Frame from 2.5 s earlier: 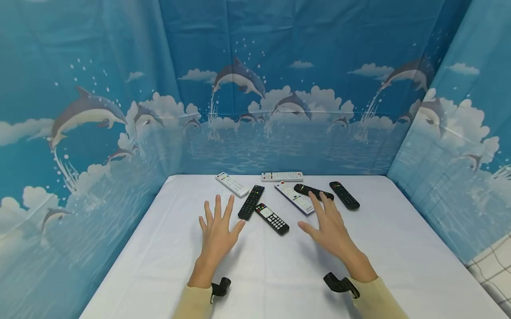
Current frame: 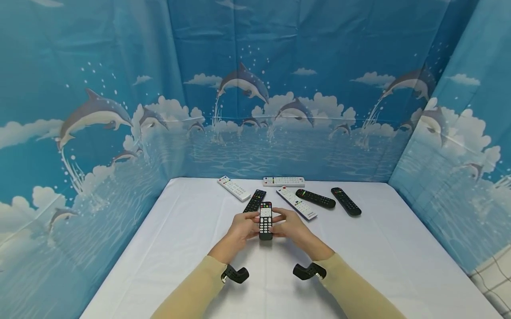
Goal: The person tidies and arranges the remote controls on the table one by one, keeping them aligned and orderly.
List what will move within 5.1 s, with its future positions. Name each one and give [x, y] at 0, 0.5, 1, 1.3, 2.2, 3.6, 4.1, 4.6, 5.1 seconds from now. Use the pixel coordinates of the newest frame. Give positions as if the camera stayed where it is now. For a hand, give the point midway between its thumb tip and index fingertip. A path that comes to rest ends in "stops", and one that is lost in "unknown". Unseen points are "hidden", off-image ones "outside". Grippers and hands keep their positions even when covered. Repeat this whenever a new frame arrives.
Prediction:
black remote with white buttons: [266, 220] [236, 217] [208, 219] [195, 220] [185, 229] stops
left hand: [267, 222] [239, 215] [209, 216] [198, 216] [186, 222] [210, 195] [235, 194] [244, 203] [250, 210]
right hand: [278, 219] [250, 214] [222, 216] [211, 215] [202, 226] [232, 195] [264, 193] [273, 204] [270, 210]

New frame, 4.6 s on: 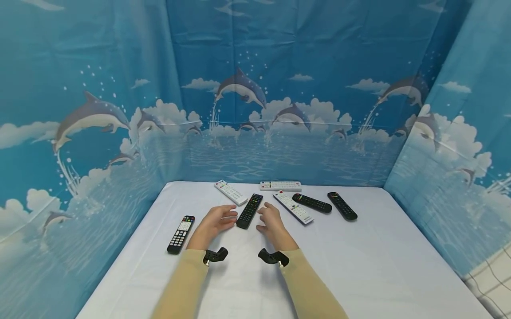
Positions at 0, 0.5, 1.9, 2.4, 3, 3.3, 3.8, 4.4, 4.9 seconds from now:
long black remote: [250, 211] [250, 212] [248, 207] [240, 204] [220, 215] [210, 224] [202, 232] [200, 241] [201, 240]
left hand: [241, 207] [247, 214] [248, 213] [240, 210] [220, 222] [209, 228] [201, 232] stops
right hand: [270, 207] [267, 213] [261, 213] [253, 207] [234, 217] [224, 224] [220, 230] [218, 239] [218, 237]

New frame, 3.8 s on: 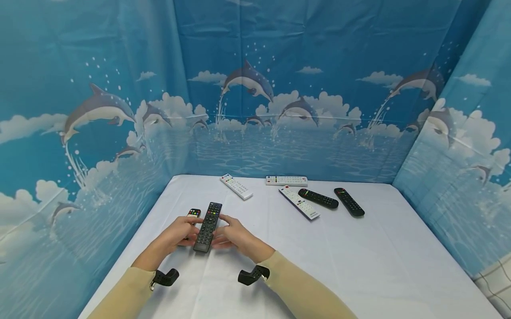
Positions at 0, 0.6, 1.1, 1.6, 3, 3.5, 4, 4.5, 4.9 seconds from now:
left hand: [207, 227] [205, 228] [206, 225] [206, 222] [225, 174] [229, 181] [231, 186] [244, 196] [246, 191]
right hand: [225, 224] [223, 234] [224, 232] [224, 231] [246, 173] [260, 179] [260, 181] [254, 191] [255, 189]

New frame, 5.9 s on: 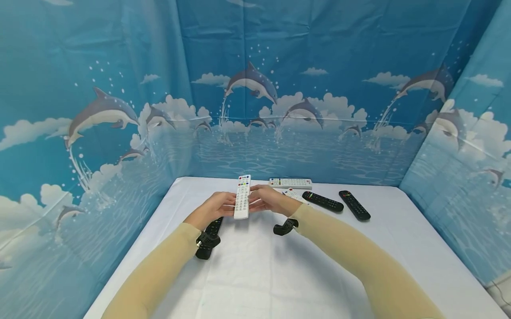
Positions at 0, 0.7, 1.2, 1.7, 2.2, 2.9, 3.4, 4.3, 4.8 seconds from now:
white remote with colored buttons: [242, 197] [237, 214] [236, 229] [234, 237] stops
left hand: [246, 198] [239, 210] [239, 222] [236, 228] [234, 225] [232, 226] [233, 219] [272, 196] [287, 197]
right hand: [257, 193] [254, 211] [253, 226] [252, 234] [252, 233] [250, 235] [256, 229] [286, 203] [310, 196]

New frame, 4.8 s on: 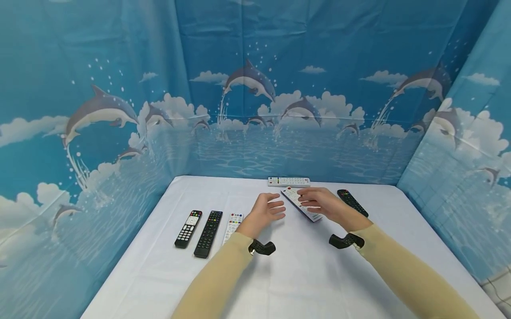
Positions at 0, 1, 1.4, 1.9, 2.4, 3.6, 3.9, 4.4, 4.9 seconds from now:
white remote with purple sides: [301, 204] [298, 206] [296, 206] [295, 209] [291, 210] [266, 231] [261, 234] [256, 238] [255, 239]
left hand: [285, 195] [302, 209] [303, 211] [299, 214] [295, 216] [268, 235] [263, 237] [258, 240] [257, 240]
right hand: [308, 194] [321, 201] [316, 207] [311, 211] [307, 211] [281, 232] [276, 236] [270, 238] [271, 239]

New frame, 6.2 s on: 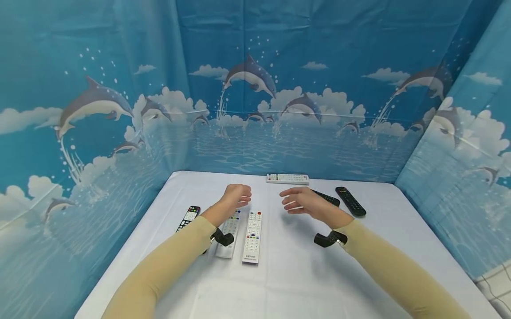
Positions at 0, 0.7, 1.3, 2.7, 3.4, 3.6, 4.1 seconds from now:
left hand: [257, 188] [263, 167] [266, 171] [266, 172] [263, 176] [261, 173] [264, 170]
right hand: [290, 197] [312, 168] [315, 177] [312, 178] [311, 177] [313, 174] [305, 179]

